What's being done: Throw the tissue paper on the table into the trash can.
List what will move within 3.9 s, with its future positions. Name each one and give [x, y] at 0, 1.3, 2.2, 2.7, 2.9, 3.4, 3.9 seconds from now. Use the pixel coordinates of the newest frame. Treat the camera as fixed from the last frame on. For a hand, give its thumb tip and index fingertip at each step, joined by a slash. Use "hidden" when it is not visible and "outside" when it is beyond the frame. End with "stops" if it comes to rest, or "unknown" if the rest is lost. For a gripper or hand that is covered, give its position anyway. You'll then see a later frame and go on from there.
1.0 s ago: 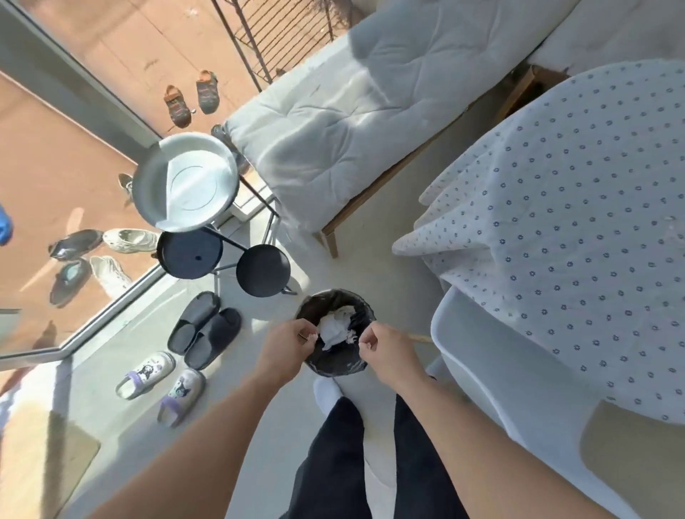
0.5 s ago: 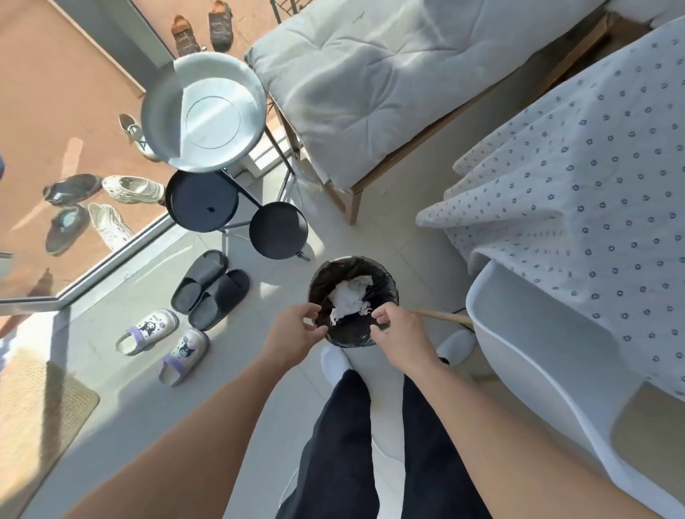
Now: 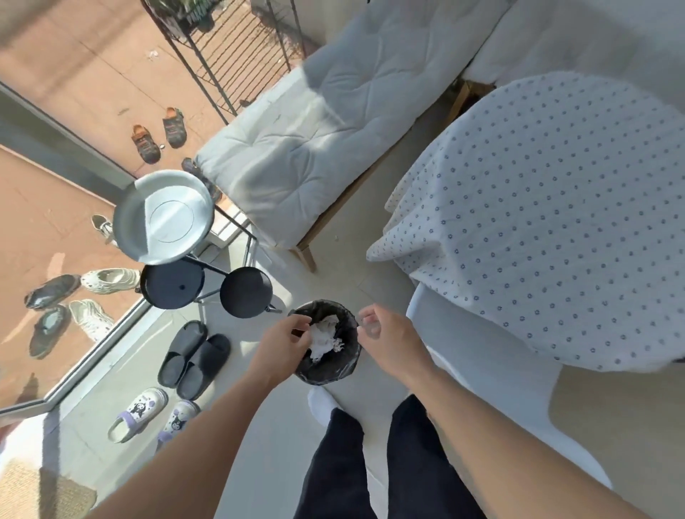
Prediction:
small white tissue scrap: [588, 212] [588, 212] [578, 247] [593, 195] [598, 190] [567, 206] [417, 262]
left hand: [306, 332]/[311, 321] [606, 225]/[592, 193] [582, 244]/[584, 240] [608, 184]/[607, 184] [606, 188]/[607, 187] [577, 206]/[583, 197] [421, 254]/[421, 247]
right hand: [361, 328]/[361, 318] [613, 263]/[650, 242] [613, 262]/[648, 243] [612, 262]/[645, 244] [613, 263]/[646, 244] [610, 263]/[643, 245] [479, 263]/[495, 235]

